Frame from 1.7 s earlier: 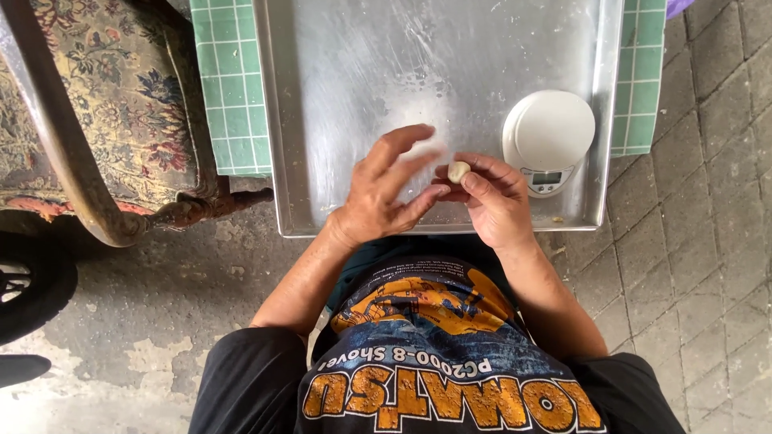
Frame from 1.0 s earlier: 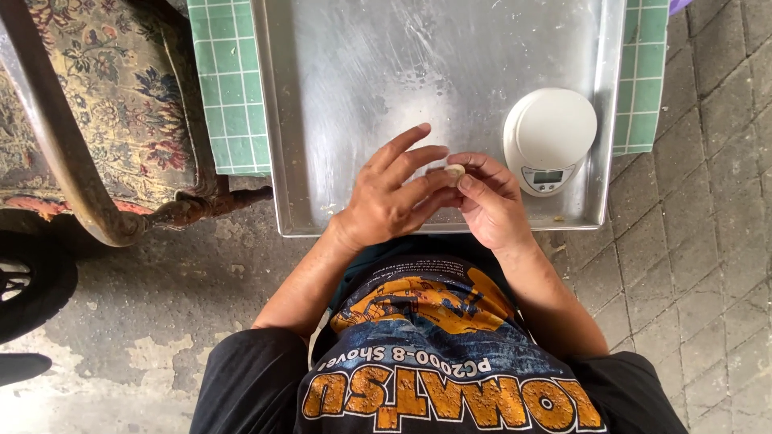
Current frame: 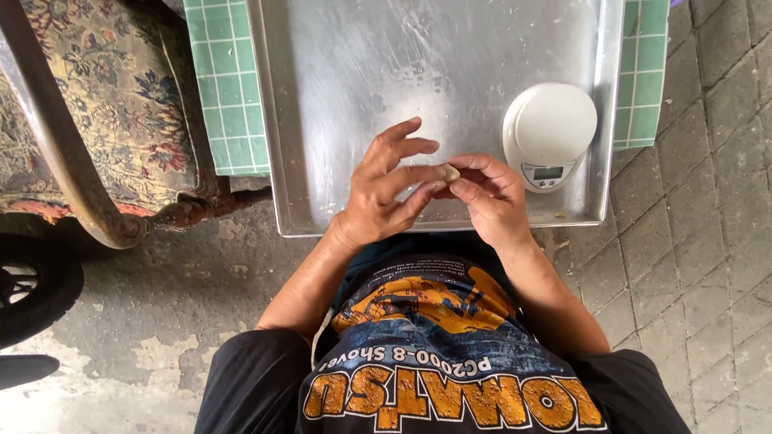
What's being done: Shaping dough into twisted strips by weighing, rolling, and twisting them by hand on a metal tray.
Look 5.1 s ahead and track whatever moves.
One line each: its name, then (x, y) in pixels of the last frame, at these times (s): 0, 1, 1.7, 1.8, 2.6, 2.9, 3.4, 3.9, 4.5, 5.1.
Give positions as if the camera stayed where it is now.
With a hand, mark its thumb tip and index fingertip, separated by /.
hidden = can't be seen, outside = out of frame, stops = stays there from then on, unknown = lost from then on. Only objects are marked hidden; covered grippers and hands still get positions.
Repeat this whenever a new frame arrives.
left hand: (440, 186)/(444, 174) (359, 173)/(411, 80) (348, 167)/(420, 82) (349, 172)/(428, 94) (356, 158)/(423, 88) (356, 162)/(422, 87) (355, 162)/(424, 97) (352, 183)/(432, 111) (338, 169)/(429, 86) (354, 164)/(429, 100)
right hand: (451, 184)/(451, 159) (409, 299)/(398, 203) (409, 300)/(400, 199) (405, 283)/(406, 184) (399, 302)/(383, 207) (398, 302)/(381, 209) (392, 312)/(370, 216) (410, 270)/(412, 171) (410, 275)/(411, 176) (401, 282)/(376, 185)

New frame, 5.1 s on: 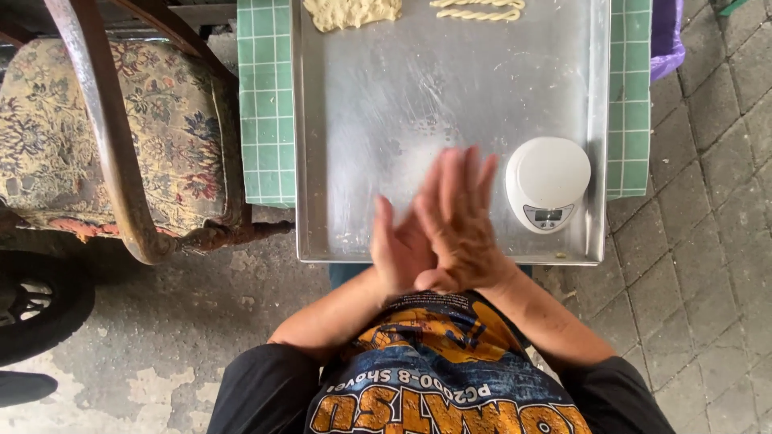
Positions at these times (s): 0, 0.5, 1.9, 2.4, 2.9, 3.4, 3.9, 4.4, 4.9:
left hand: (377, 191)/(443, 143) (391, 200)/(460, 167) (373, 198)/(439, 144) (376, 197)/(447, 150) (390, 198)/(460, 167) (364, 190)/(437, 144) (389, 187)/(444, 139) (382, 178)/(441, 144) (384, 177)/(442, 146)
right hand: (411, 299)/(395, 209) (409, 314)/(402, 222) (401, 323)/(374, 235) (409, 304)/(406, 216) (409, 297)/(404, 206) (394, 314)/(381, 231) (411, 279)/(411, 192) (396, 311)/(386, 221) (403, 299)/(397, 202)

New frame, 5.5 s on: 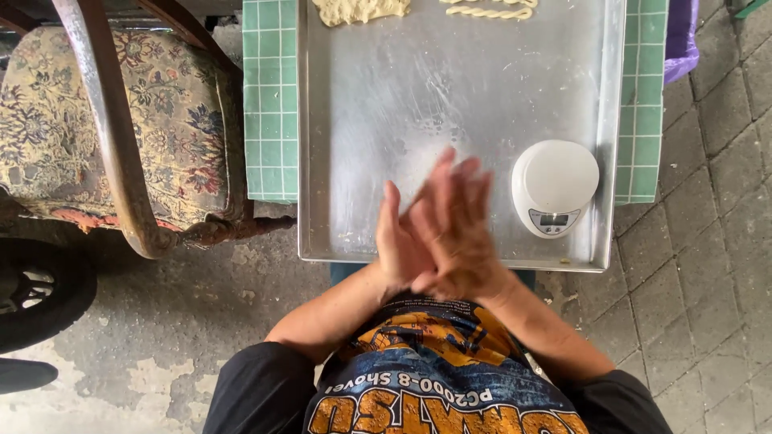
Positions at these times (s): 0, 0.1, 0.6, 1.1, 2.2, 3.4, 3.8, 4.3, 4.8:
small piece of pale dough: hidden hidden (438, 242) (432, 222) (422, 161) (422, 161) (428, 142) hidden hidden
left hand: (391, 182)/(451, 147) (392, 182)/(450, 144) (385, 186)/(451, 148) (385, 158)/(458, 148) (398, 180)/(402, 176) (408, 194)/(419, 172) (411, 185)/(425, 165) (425, 154)/(427, 148) (473, 165)/(481, 114)
right hand: (411, 292)/(411, 205) (404, 314)/(393, 226) (411, 284)/(414, 199) (453, 255)/(471, 147) (556, 215)/(526, 156) (478, 255)/(474, 223) (479, 252)/(475, 221) (478, 247)/(479, 221) (497, 248)/(510, 218)

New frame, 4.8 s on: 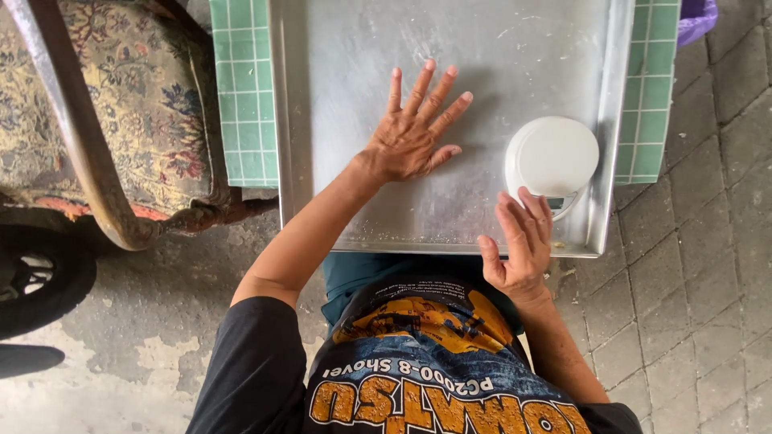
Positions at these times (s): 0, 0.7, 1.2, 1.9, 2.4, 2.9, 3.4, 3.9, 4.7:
small piece of pale dough: hidden hidden (453, 91) (424, 108) hidden hidden hidden hidden hidden
left hand: (462, 149)/(470, 94) (459, 153)/(461, 92) (457, 62)/(459, 16) (422, 114)/(419, 96) (478, 70)/(463, 13) (480, 103)/(469, 43) (475, 128)/(467, 69) (459, 172)/(450, 116) (471, 110)/(467, 48)
right hand: (485, 239)/(498, 207) (478, 235)/(489, 205) (479, 230)/(490, 205) (465, 236)/(466, 217) (466, 226)/(472, 206) (462, 223)/(468, 204) (461, 222)/(467, 204) stops

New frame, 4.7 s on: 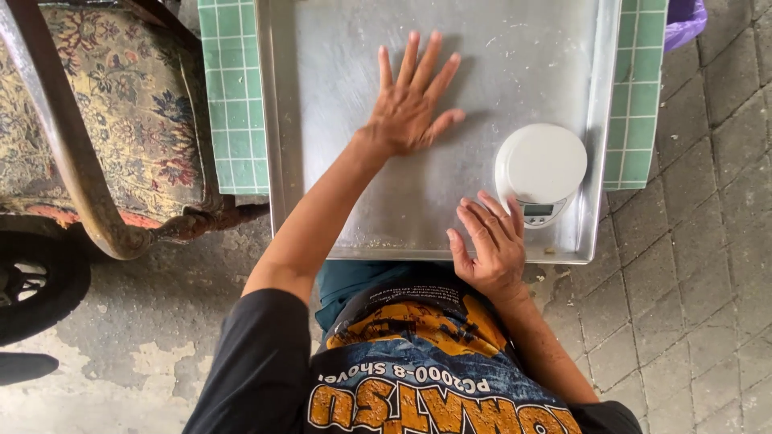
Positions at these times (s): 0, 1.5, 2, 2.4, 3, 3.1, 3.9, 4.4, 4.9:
small piece of pale dough: hidden hidden hidden hidden (433, 133) (431, 136) (414, 158) (419, 155) (424, 151)
left hand: (462, 116)/(457, 55) (431, 188)/(425, 134) (482, 84)/(474, 22) (438, 186)/(433, 127) (451, 155)/(444, 98) (469, 117)/(463, 60) (423, 211)/(426, 166) (426, 164)/(432, 162) (440, 201)/(437, 154)

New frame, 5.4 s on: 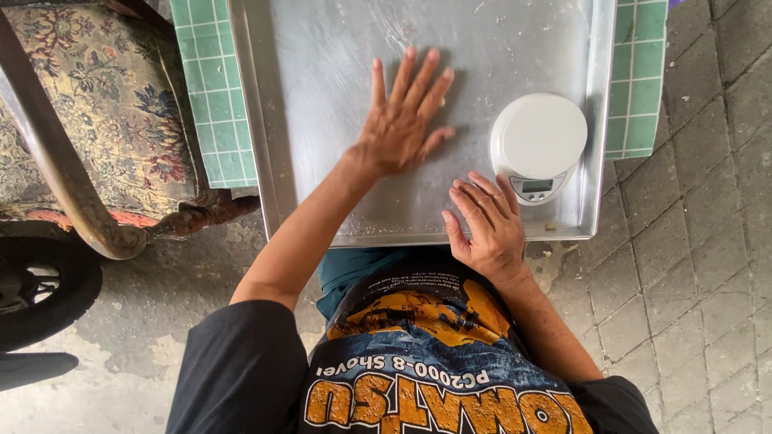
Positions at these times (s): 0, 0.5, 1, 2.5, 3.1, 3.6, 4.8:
small piece of pale dough: (434, 102) (412, 132) (409, 111) (397, 63) (402, 110) (399, 117) (397, 87)
left hand: (454, 133)/(449, 70) (387, 148)/(382, 123) (388, 115)/(381, 117) (406, 106)/(390, 52) (384, 105)/(377, 111) (407, 181)/(411, 147) (405, 132)/(392, 80)
right hand: (446, 209)/(451, 190) (442, 193)/(444, 176) (431, 112)/(434, 107) (429, 97)/(405, 51) (420, 113)/(426, 107) (424, 169)/(421, 162) (407, 125)/(408, 75)

